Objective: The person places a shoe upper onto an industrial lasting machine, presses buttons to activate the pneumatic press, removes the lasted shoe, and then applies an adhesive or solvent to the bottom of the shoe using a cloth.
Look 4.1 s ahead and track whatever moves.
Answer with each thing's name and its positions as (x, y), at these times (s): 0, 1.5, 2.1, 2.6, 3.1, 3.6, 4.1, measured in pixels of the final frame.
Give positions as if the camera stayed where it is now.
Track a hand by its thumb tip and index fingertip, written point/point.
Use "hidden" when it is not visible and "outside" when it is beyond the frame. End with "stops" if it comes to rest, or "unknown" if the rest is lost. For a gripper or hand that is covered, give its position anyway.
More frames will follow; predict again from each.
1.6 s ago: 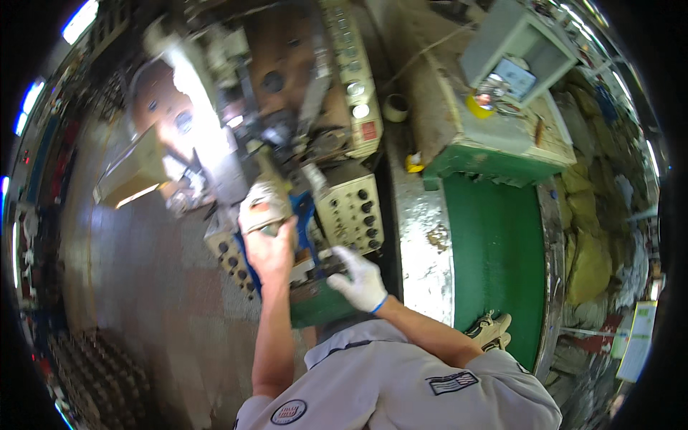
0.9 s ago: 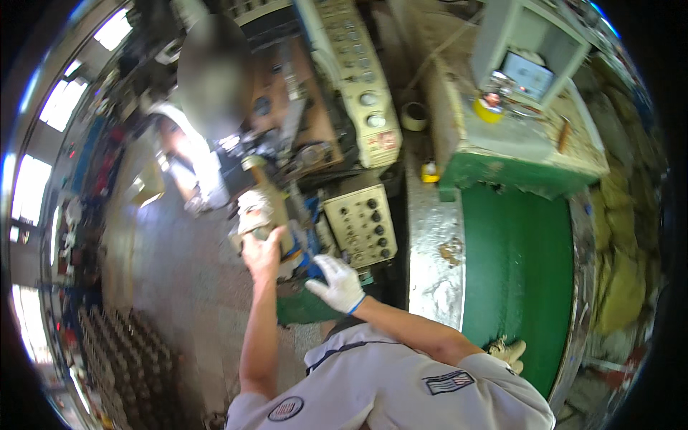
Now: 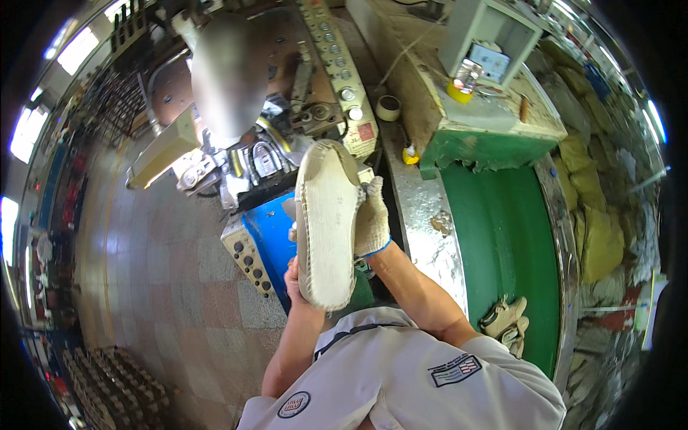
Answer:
beige lace-up shoe on a last: (327, 224) (492, 312) stops
left hand: (299, 254)/(320, 240) (322, 246)/(314, 251) (316, 247)/(307, 248) (318, 248)/(308, 249) (318, 249)/(307, 251) (319, 248)/(309, 249) (319, 244)/(318, 250)
right hand: (381, 179)/(335, 177) (477, 265)/(478, 267) (493, 80)/(497, 83) (485, 63)/(489, 65) (485, 62)/(487, 66) (488, 64)/(494, 67) (481, 174)/(476, 178)

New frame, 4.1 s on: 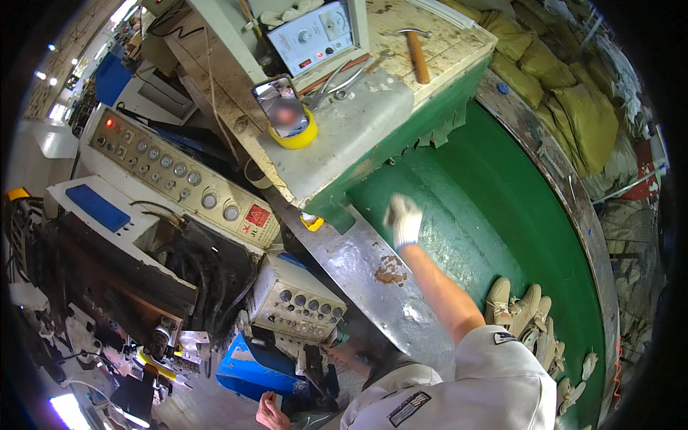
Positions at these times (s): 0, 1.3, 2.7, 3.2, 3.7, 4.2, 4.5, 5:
left hand: (266, 399)/(272, 395) (282, 380)/(281, 382) (283, 383)/(284, 380) (278, 393)/(277, 390) outside/(346, 426) (346, 417)/(348, 410) (333, 420)/(334, 411) (269, 391)/(268, 388)
right hand: (395, 196)/(392, 204) (326, 365)/(329, 354) (295, 388)/(299, 376) (291, 391)/(296, 381) (290, 395)/(290, 384) (291, 394)/(290, 383) (292, 391)/(289, 379) (317, 357)/(317, 343)

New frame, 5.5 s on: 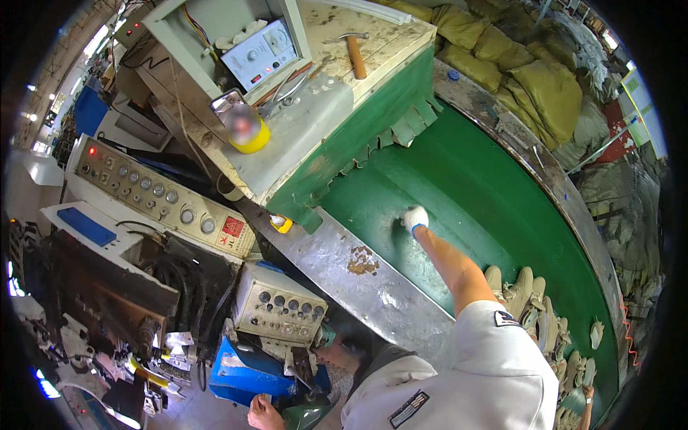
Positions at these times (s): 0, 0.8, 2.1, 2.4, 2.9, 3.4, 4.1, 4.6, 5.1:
beige lace-up shoe on a last: hidden (401, 143) (239, 386) (213, 386) (209, 382) (211, 379) (213, 372) (217, 397) (211, 401)
left hand: (261, 400)/(261, 401) (259, 405)/(260, 407) (211, 388)/(215, 386) (197, 391)/(190, 384) (204, 391)/(206, 380) (209, 386)/(211, 374) (216, 380)/(216, 368) (208, 407)/(206, 397) (220, 400)/(211, 401)
right hand: (396, 214)/(399, 213) (395, 133)/(412, 134) (228, 374)/(225, 364) (202, 373)/(199, 361) (198, 370)/(198, 364) (200, 366)/(202, 362) (203, 359)/(207, 362) (248, 385)/(246, 364) (274, 408)/(261, 387)

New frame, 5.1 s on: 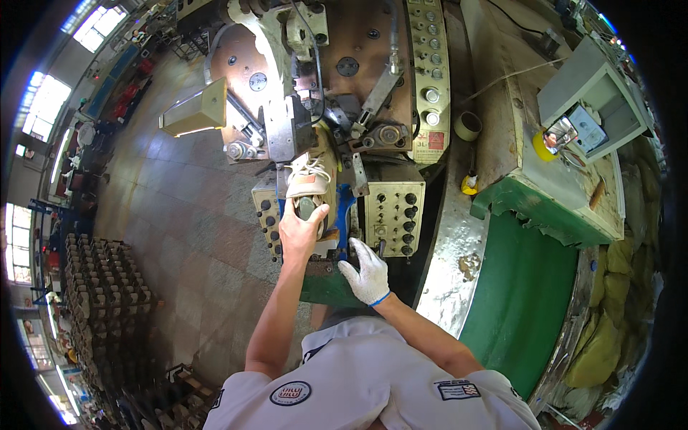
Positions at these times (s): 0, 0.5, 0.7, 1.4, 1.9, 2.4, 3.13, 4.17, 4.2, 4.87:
beige lace-up shoe on a last: (308, 193) (308, 188) (308, 190) (338, 256) (380, 298) (469, 316) hidden hidden hidden (478, 372)
left hand: (328, 205)/(300, 192) (334, 214)/(300, 193) (333, 212)/(304, 194) (306, 261)/(345, 248) (369, 238)/(380, 230) (393, 251)/(391, 235) (345, 252)/(340, 247) (340, 259)/(335, 257) (340, 258)/(333, 255) (385, 218)/(387, 215)
right hand: (341, 264)/(356, 240) (346, 261)/(358, 239) (348, 259)/(361, 239) (398, 213)/(354, 189) (417, 262)/(415, 226) (482, 290)/(480, 282) (501, 297)/(499, 300) (540, 250)/(537, 246) (541, 256)/(536, 248) (453, 252)/(444, 238)

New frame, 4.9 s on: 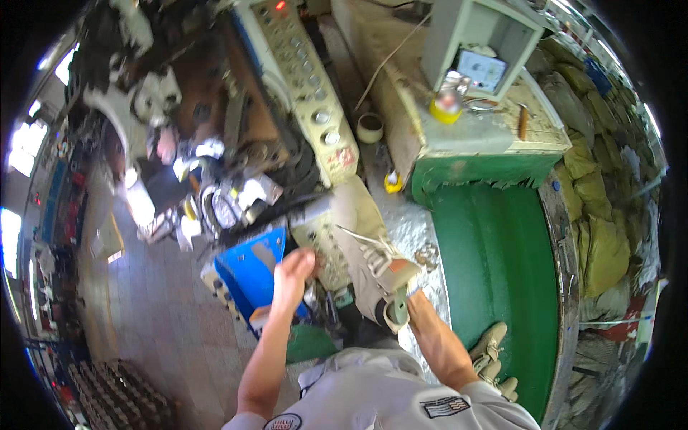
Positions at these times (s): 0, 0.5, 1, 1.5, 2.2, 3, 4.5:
beige lace-up shoe on a last: (371, 253) (269, 264) (242, 247) (241, 247) (248, 247) (225, 267) (275, 289)
left hand: (309, 257)/(313, 253) (235, 252)/(236, 245) (211, 243)/(212, 236) (221, 251)/(241, 245) (226, 252)/(245, 245) (238, 273)/(226, 262) (250, 324)/(271, 302)
right hand: (394, 257)/(380, 247) (284, 248)/(281, 240) (251, 231)/(250, 226) (254, 230)/(252, 230) (256, 228)/(256, 231) (294, 312)/(300, 286) (323, 257)/(283, 252)

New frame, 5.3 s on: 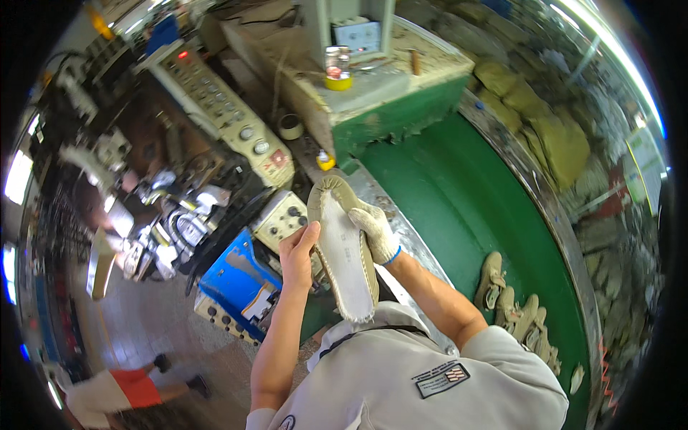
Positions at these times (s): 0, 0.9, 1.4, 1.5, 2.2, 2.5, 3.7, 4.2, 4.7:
beige lace-up shoe on a last: (343, 247) (485, 262) stops
beige lace-up shoe on a last: hidden hidden (419, 108) (419, 108) hidden hidden (240, 256) (217, 255) (224, 255)
left hand: (316, 224)/(325, 231) (262, 291)/(256, 292) (261, 295)/(256, 296) (262, 297)/(256, 296) (274, 288)/(269, 287) (278, 292)/(272, 292) (197, 253)/(198, 251) (191, 262)/(199, 257) (205, 265)/(213, 254)
right hand: (353, 213)/(338, 199) (435, 214)/(434, 212) (380, 101)/(372, 96) (372, 113)/(364, 113) (415, 118)/(415, 121) (419, 148)/(412, 149) (234, 234)/(230, 229) (217, 237)/(214, 238) (218, 235)/(217, 238)

